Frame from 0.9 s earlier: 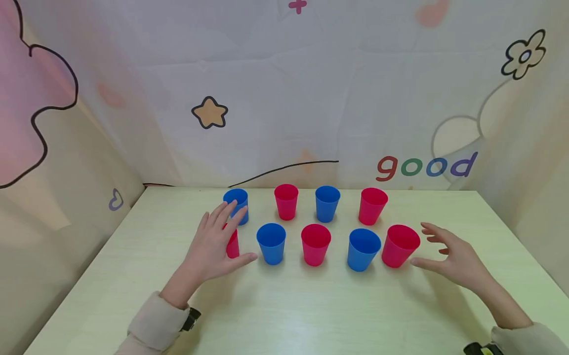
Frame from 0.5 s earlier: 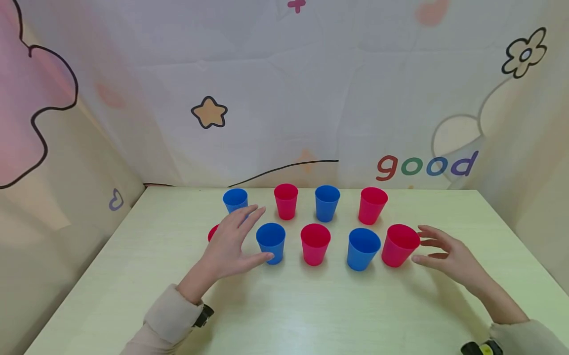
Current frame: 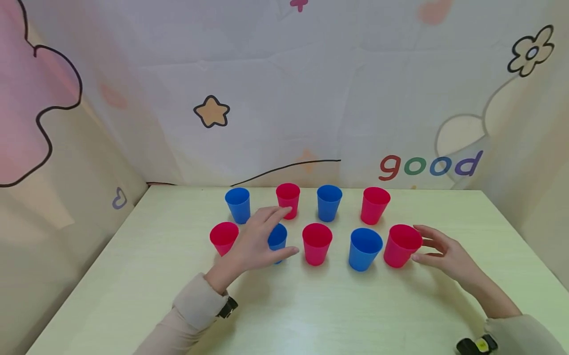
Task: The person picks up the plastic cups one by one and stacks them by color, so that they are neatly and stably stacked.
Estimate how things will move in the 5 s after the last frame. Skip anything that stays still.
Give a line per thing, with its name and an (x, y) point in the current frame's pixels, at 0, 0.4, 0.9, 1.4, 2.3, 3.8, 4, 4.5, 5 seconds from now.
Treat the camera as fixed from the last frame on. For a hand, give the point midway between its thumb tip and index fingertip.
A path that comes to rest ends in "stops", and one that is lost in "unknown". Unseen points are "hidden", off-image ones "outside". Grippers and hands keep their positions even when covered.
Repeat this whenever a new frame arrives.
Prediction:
red plastic cup: (317, 244) (317, 244) (317, 244) (317, 243) (318, 244) (332, 231) (336, 227) (348, 219) (364, 214)
left hand: (296, 226) (310, 227) (315, 229) (316, 232) (319, 234) (332, 219) (335, 215) (348, 209) (362, 205)

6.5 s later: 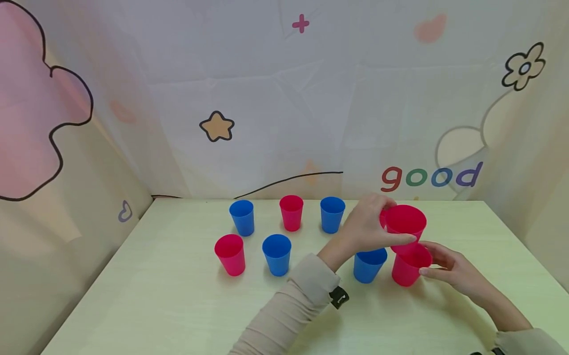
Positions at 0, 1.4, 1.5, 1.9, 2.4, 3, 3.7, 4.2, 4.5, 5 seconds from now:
red plastic cup: (405, 228) (411, 240) (411, 241) (413, 246) (415, 253) stops
left hand: (399, 218) (405, 230) (405, 231) (407, 236) (405, 239) (396, 237) (379, 241) (366, 242) (360, 244) (348, 246)

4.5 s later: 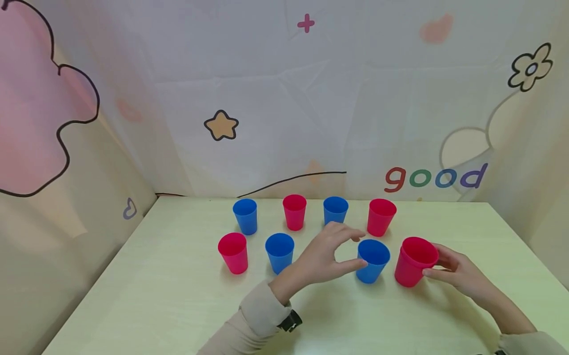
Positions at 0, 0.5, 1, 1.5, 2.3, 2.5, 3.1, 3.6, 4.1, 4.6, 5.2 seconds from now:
left hand: (363, 244) (351, 245) (332, 243) (311, 238) (276, 233) (266, 232) (247, 231) (242, 237) stops

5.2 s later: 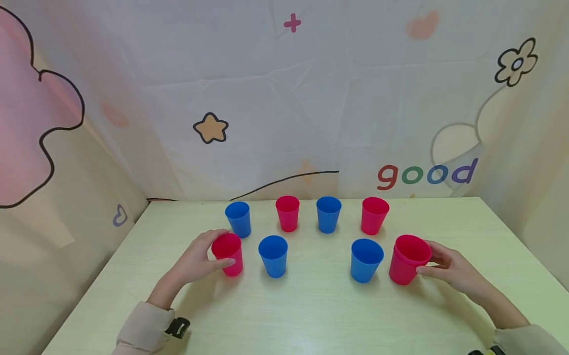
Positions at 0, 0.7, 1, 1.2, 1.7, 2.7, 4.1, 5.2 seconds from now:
red plastic cup: (229, 254) (233, 249) (236, 246) (240, 244) (245, 241) (258, 235) (294, 230) (320, 227)
left hand: (239, 242) (243, 237) (245, 235) (249, 233) (253, 230) (267, 225) (298, 221) (324, 216)

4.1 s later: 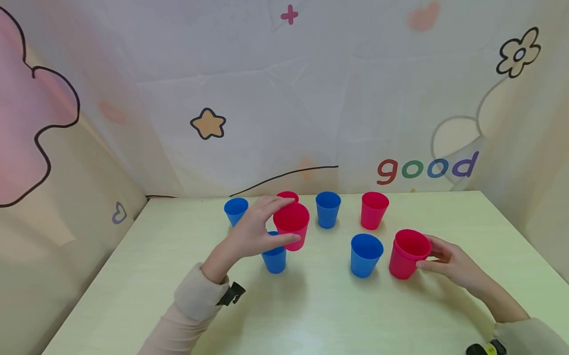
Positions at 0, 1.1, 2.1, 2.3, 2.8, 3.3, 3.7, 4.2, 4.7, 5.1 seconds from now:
red plastic cup: (292, 226) (319, 222) (347, 220) (352, 218) (372, 219) (394, 221) (406, 221) (414, 222) (419, 227) (419, 232)
left hand: (297, 217) (323, 212) (349, 208) (354, 207) (372, 208) (393, 209) (405, 208) (413, 208) (417, 215) (417, 223)

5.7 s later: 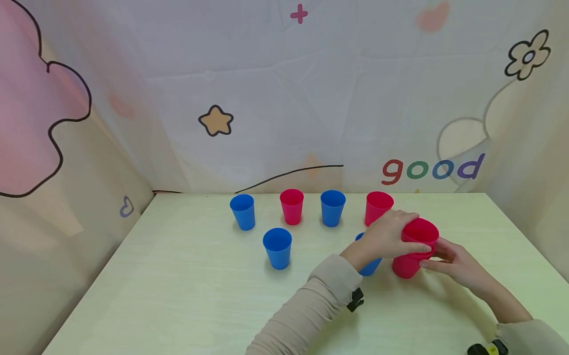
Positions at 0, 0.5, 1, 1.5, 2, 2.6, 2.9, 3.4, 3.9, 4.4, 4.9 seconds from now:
left hand: (416, 230) (412, 233) (410, 234) (392, 233) (376, 230) (343, 214) (330, 205) (308, 189) (301, 185) (299, 190) (296, 193)

